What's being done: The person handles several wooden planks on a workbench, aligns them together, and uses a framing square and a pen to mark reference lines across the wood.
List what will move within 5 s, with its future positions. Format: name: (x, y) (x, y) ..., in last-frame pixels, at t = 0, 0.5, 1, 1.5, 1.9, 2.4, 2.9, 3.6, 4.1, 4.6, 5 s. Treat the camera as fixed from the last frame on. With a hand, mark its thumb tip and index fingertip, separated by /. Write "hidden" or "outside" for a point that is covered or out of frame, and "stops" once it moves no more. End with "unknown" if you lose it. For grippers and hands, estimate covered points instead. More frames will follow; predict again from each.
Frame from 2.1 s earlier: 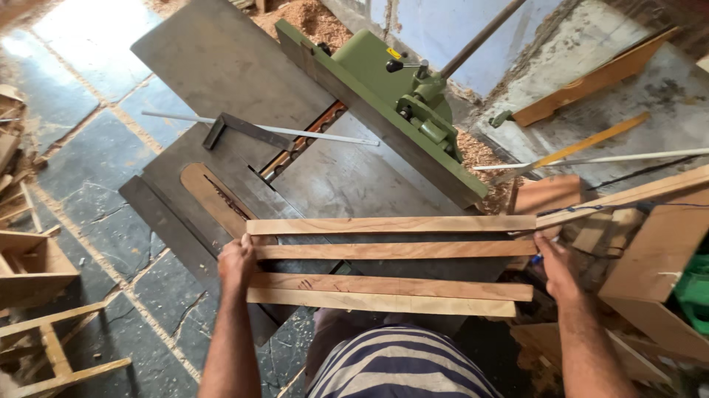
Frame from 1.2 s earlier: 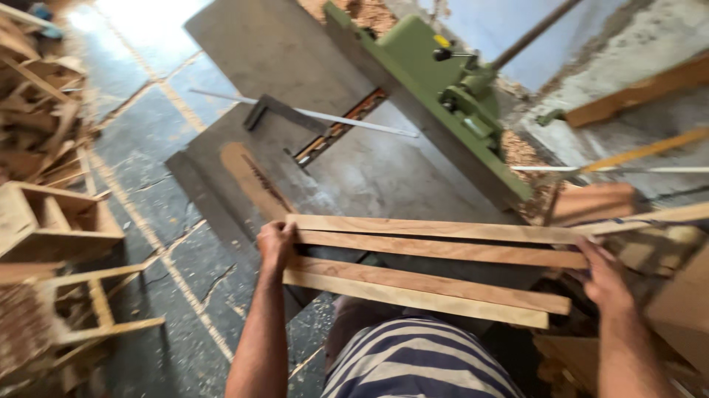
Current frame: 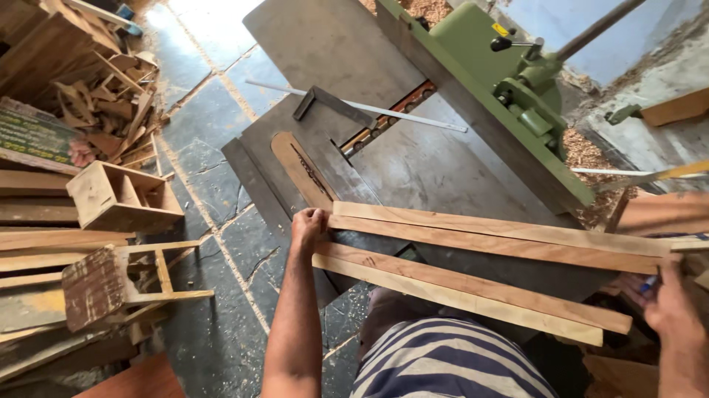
pale long wooden plank: (498, 228) (462, 228) (462, 232) (476, 233) (476, 233) (476, 233) (476, 233) (476, 233) (478, 234) (470, 227) (470, 244)
reddish wooden plank: (491, 243) (458, 242) (459, 246) (469, 255) (476, 260) (477, 254) (473, 251) (473, 251) (477, 253) (468, 237) (469, 244)
white and blue pen: (649, 284) (634, 290) (631, 293) (647, 292) (650, 299) (652, 293) (647, 296) (637, 289) (679, 296) (611, 241) (610, 254)
left hand: (319, 208)/(321, 212) (325, 212)/(321, 218) (327, 218)/(319, 227) (330, 228)/(327, 236) (333, 239)/(328, 229) (326, 238)/(322, 223) (324, 237)/(318, 223) (328, 239)/(323, 216) (351, 250)/(333, 205) (386, 242)/(385, 209) (378, 229)/(385, 216)
right hand: (666, 251)/(643, 254) (649, 266)/(630, 264) (637, 269)/(626, 269) (636, 285)/(633, 272) (639, 292)/(643, 281) (645, 285)/(652, 278) (638, 285)/(643, 283) (642, 279)/(642, 274) (663, 279)/(670, 279) (583, 281)/(602, 226) (590, 292)/(597, 254)

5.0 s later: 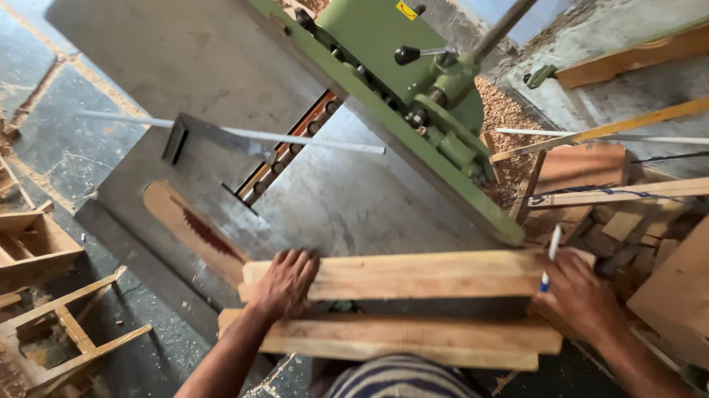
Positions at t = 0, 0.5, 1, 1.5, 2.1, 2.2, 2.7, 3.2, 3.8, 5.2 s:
pale long wooden plank: (413, 266) (416, 266) (420, 258) (417, 272) (419, 286) stops
reddish wooden plank: (410, 287) (410, 279) (415, 275) (412, 298) (409, 307) (409, 307) (409, 307) (409, 307) (414, 304) (431, 259)
pale yellowish wooden plank: (379, 353) (379, 353) (379, 353) (379, 353) (377, 351) (378, 350) (380, 348) (375, 354) (390, 374) (390, 374)
white and blue pen: (551, 258) (554, 266) (550, 253) (555, 256) (552, 376) (552, 372) (555, 375) (566, 378) hidden (632, 266)
left hand: (308, 282)/(313, 262) (310, 288)/(317, 252) (318, 292)/(314, 250) (320, 305)/(310, 264) (332, 351)/(338, 338) (333, 354)/(334, 335) (332, 357)/(339, 340) (331, 346)/(337, 336) (266, 298)/(242, 298) (273, 260)/(244, 238)
right hand: (536, 301)/(539, 259) (542, 304)/(542, 255) (538, 294)/(540, 251) (538, 297)/(541, 254) (538, 359)/(536, 353) (536, 358)/(535, 351) (539, 363)/(537, 351) (553, 372)/(552, 358) (569, 281)/(570, 274) (613, 258)/(627, 243)

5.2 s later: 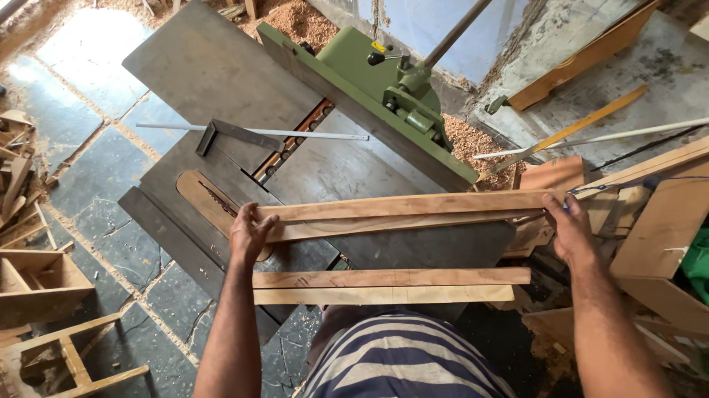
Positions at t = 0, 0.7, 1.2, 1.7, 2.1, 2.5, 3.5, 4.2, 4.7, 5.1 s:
pale long wooden plank: (401, 224) (401, 224) (401, 224) (397, 232) (398, 233) (401, 240) (402, 232) (412, 229) stops
reddish wooden plank: (403, 206) (399, 211) (396, 219) (396, 218) (398, 219) (398, 219) (403, 218) (412, 215) stops
white and blue pen: (566, 206) hidden hidden (545, 217) (546, 230) (553, 247) hidden hidden hidden hidden
left hand: (277, 217)/(254, 203) (277, 220)/(258, 213) (271, 231)/(253, 222) (270, 232)/(250, 223) (272, 238)/(260, 236) (272, 250)/(253, 240) (248, 236)/(255, 239) (277, 209)/(269, 209) (279, 200)/(273, 198) (280, 200)/(274, 198)
right hand: (547, 197)/(562, 192) (532, 195)/(540, 207) (524, 211)/(538, 209) (523, 215)/(541, 210) (528, 223)/(532, 216) (535, 243)/(540, 227) (529, 213)/(532, 207) (546, 228)/(546, 227) (553, 238)/(551, 237) (553, 236)/(551, 235)

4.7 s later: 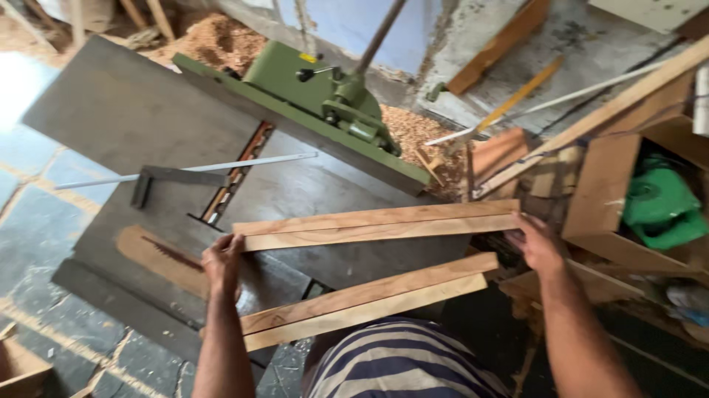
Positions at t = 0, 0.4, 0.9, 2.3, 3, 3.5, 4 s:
pale long wooden plank: (382, 231) (384, 232) (381, 234) (400, 222) (375, 230) (384, 233) (419, 229)
reddish wooden plank: (379, 217) (382, 216) (378, 218) (399, 208) (374, 215) (382, 218) (416, 214)
white and blue pen: hidden hidden hidden hidden (484, 189) (499, 203) hidden
left hand: (240, 236)/(233, 234) (241, 235)/(234, 234) (232, 234)/(233, 231) (238, 236)/(244, 228) (323, 237)/(320, 211) (337, 246)/(326, 207) (221, 329)/(214, 325)
right hand: (515, 215)/(513, 214) (515, 213)/(513, 212) (528, 214)/(522, 214) (516, 205)/(518, 205) (477, 235)/(476, 197) (486, 240)/(488, 199) (517, 249)/(518, 247)

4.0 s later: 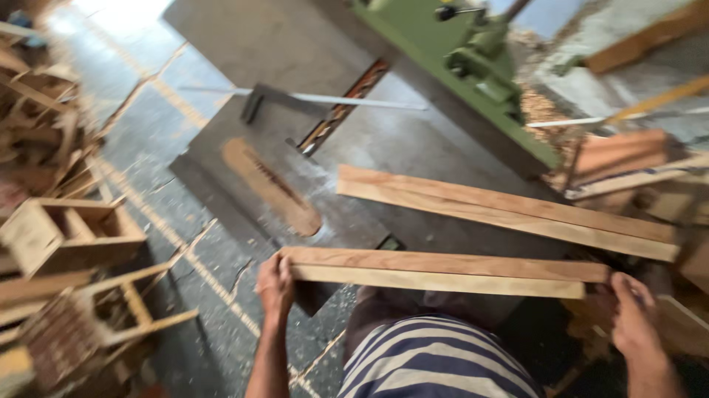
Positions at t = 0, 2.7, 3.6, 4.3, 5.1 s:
pale long wooden plank: (501, 219) (501, 219) (482, 222) (489, 222) (488, 221)
reddish wooden plank: (503, 202) (503, 202) (485, 206) stops
reddish wooden plank with dark marks: (443, 263) (451, 223) (486, 243) stops
left hand: (286, 258)/(280, 252) (307, 202)/(298, 187) (331, 214)/(326, 193) stops
right hand: (616, 273)/(617, 271) (621, 246)/(625, 234) (642, 279)/(640, 275) (644, 275)/(644, 268) (642, 271)/(645, 266)

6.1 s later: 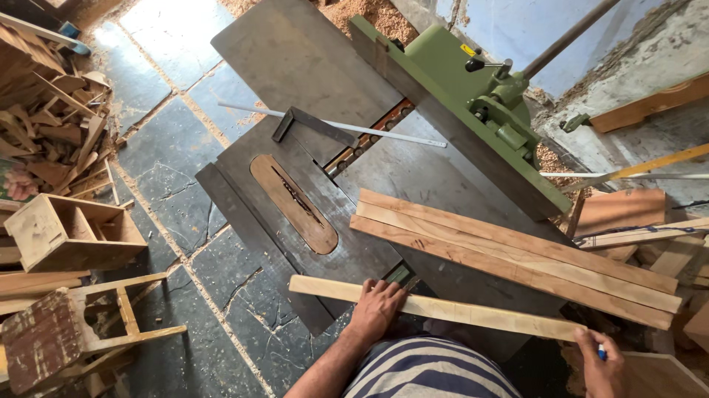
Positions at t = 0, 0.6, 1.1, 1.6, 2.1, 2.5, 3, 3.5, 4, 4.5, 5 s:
pale yellowish wooden plank: (436, 308) (322, 267) stops
white and blue pen: (600, 350) (471, 316) (577, 348) hidden hidden hidden hidden hidden hidden hidden hidden
left hand: (399, 301)/(403, 292) (298, 270)/(306, 251) (357, 250)/(345, 229) (366, 239)/(348, 217) stops
right hand: (577, 321)/(580, 326) (451, 318)/(459, 308) (557, 330)/(557, 332) (633, 322)/(620, 318) (613, 316)/(594, 311) (614, 316)/(587, 310) stops

